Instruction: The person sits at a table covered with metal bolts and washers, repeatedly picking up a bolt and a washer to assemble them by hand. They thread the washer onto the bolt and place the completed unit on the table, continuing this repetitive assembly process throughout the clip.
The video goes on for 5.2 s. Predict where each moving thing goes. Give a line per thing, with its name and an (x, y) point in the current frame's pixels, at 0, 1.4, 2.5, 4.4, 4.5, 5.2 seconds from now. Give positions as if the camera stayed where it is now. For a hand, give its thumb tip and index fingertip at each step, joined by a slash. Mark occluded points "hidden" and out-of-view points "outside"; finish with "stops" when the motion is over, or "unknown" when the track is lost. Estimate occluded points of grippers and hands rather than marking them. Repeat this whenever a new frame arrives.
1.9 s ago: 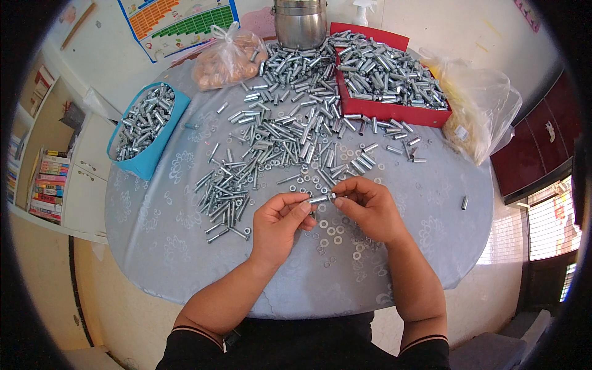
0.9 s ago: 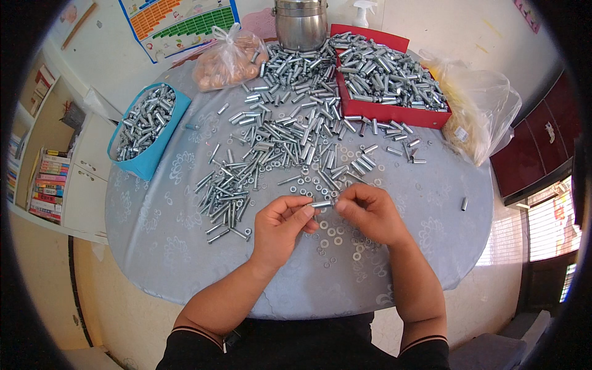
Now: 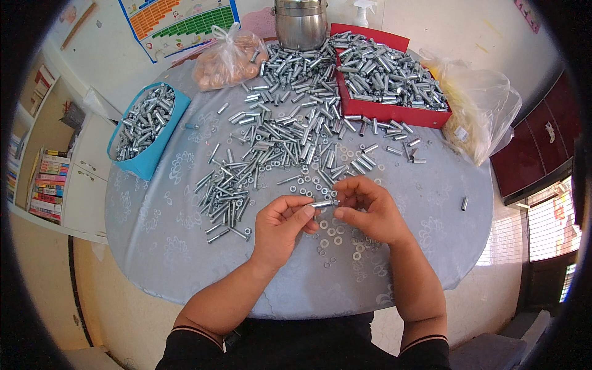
steel expansion bolt with sleeve and nut: (324, 203) (326, 205) (363, 161) hidden hidden hidden
left hand: (309, 210)/(312, 201) (312, 212)/(315, 203) (295, 200)/(299, 194) (321, 229)/(314, 216) (321, 228)/(314, 215) (307, 217)/(306, 210)
right hand: (338, 206)/(339, 196) (338, 208)/(338, 202) (370, 177)/(362, 166) (392, 170)/(392, 173) (392, 169)/(392, 172) (383, 169)/(384, 160)

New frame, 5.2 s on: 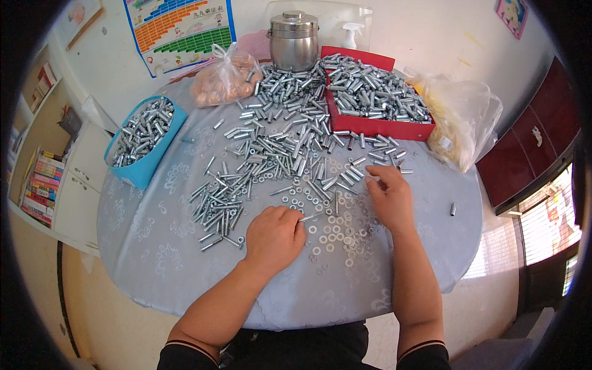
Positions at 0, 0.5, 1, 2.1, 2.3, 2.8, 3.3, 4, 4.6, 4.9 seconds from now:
steel expansion bolt: (309, 217) (312, 210) (308, 207) (304, 205) (302, 202) (310, 207) (316, 212) (297, 198) (307, 204) (310, 206)
flat metal washer: hidden hidden hidden hidden hidden (335, 199) (327, 210) hidden hidden hidden
left hand: (299, 226)/(297, 219) (303, 217)/(303, 209) (297, 216)/(295, 207) (296, 213)/(298, 203) (291, 210)/(293, 200) (298, 215)/(300, 205) (303, 218)/(307, 209) (285, 205)/(287, 196) (294, 212)/(297, 203) (297, 214)/(299, 204)
right hand: (371, 179)/(371, 170) (358, 195)/(356, 182) (340, 210)/(335, 196) (334, 223)/(333, 217) (332, 242)/(326, 234) (339, 206)/(342, 203) (327, 219)/(328, 205) (317, 248)/(315, 241) (333, 204)/(334, 199) (330, 208)/(331, 203)

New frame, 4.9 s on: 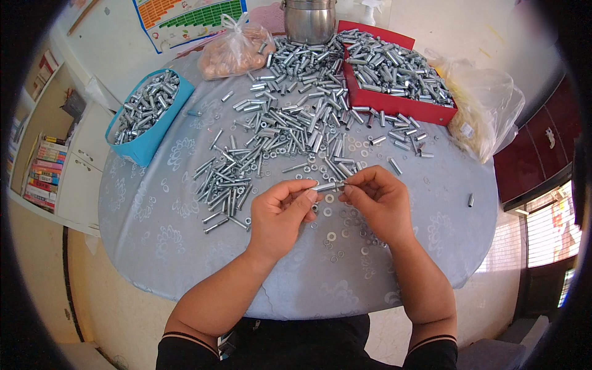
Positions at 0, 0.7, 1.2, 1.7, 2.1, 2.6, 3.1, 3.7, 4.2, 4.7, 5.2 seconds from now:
steel expansion bolt: (327, 187) (329, 189) (311, 175) (316, 180) (321, 183) (327, 188) (332, 192) stops
left hand: (312, 195)/(315, 184) (315, 196)/(318, 186) (297, 184)/(301, 174) (304, 187)/(306, 177) (307, 190)/(310, 181) (312, 195)/(315, 185) (316, 199)/(321, 188) unknown
right hand: (348, 189)/(350, 184) (348, 190)/(348, 180) (364, 176)/(362, 172) (349, 200)/(353, 190) (350, 190)/(350, 177) (349, 194)/(346, 180) (354, 184)/(351, 192) (348, 190)/(348, 197) (346, 197)/(346, 193) stops

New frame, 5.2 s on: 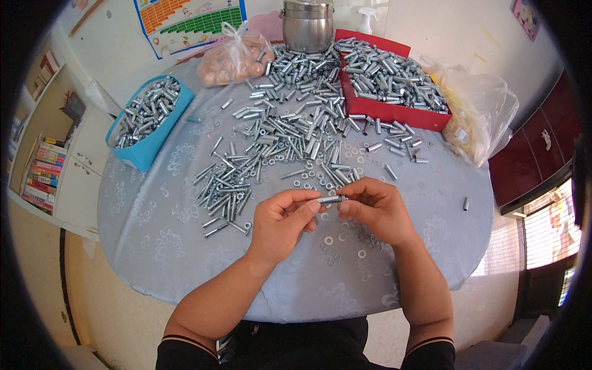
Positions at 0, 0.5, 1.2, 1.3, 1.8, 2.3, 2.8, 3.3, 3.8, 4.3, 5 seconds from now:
steel expansion bolt: (330, 199) (340, 221) hidden hidden hidden hidden hidden hidden hidden hidden hidden
steel expansion bolt: hidden hidden hidden hidden hidden hidden (341, 199) (340, 196) (338, 192) (324, 196) (323, 191)
left hand: (314, 205)/(318, 195) (297, 192)/(299, 179) stops
right hand: (343, 204)/(340, 196) (349, 213)/(346, 212) (393, 159)/(382, 140) (393, 159)/(383, 144) (404, 156)/(399, 154) (359, 186)/(368, 181) (355, 210)/(357, 203) (362, 193)/(355, 168) (352, 193)/(354, 187) (356, 181)/(362, 168) (357, 184)/(356, 173)

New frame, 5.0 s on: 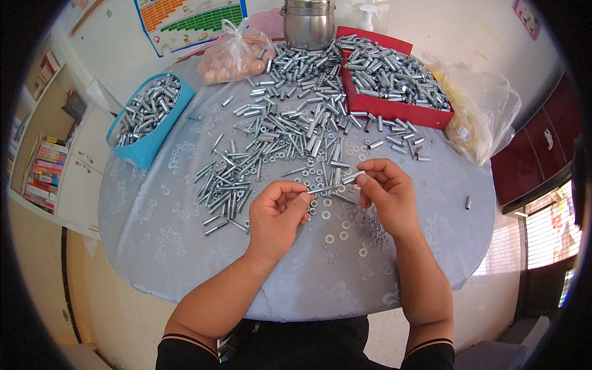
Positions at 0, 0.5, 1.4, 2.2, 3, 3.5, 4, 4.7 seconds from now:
steel sleeve tube: (353, 177) (330, 191) hidden hidden hidden hidden hidden hidden
right hand: (358, 182)/(358, 170) (347, 194)/(343, 182) (347, 219)/(344, 212) (342, 199)/(345, 189) (369, 182)/(369, 174) (358, 192)/(357, 185) (347, 192)/(347, 185) (347, 191)/(347, 184)

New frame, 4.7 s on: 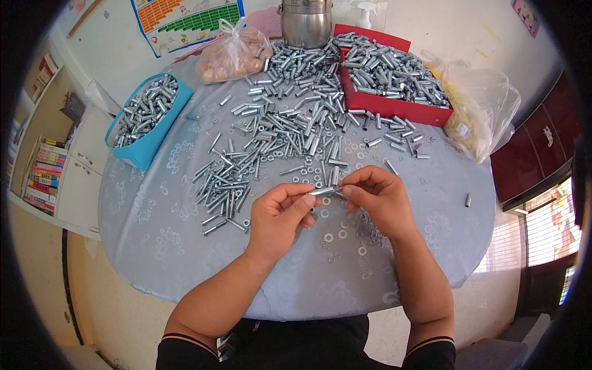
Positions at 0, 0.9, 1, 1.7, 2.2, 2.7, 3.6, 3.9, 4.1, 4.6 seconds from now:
steel expansion bolt: (325, 191) (309, 181) (310, 181) (319, 187) (324, 190) (325, 192) (324, 193) (325, 194) (326, 194) (339, 234)
small hex nut: hidden (326, 180) (326, 180) (334, 184) (340, 187) (341, 189) hidden hidden hidden hidden
left hand: (310, 198)/(313, 189) (297, 188)/(299, 180) (297, 189)/(299, 180) (306, 196)/(308, 187) (309, 198)/(312, 188) unknown
right hand: (346, 189)/(345, 182) (329, 190)/(331, 182) (332, 187)/(334, 180) (341, 184)/(336, 180) (343, 185)/(341, 186) (345, 185)/(343, 193) (339, 195)/(338, 193) (340, 194)/(337, 190) (340, 191)/(336, 190) (346, 209)/(346, 211)

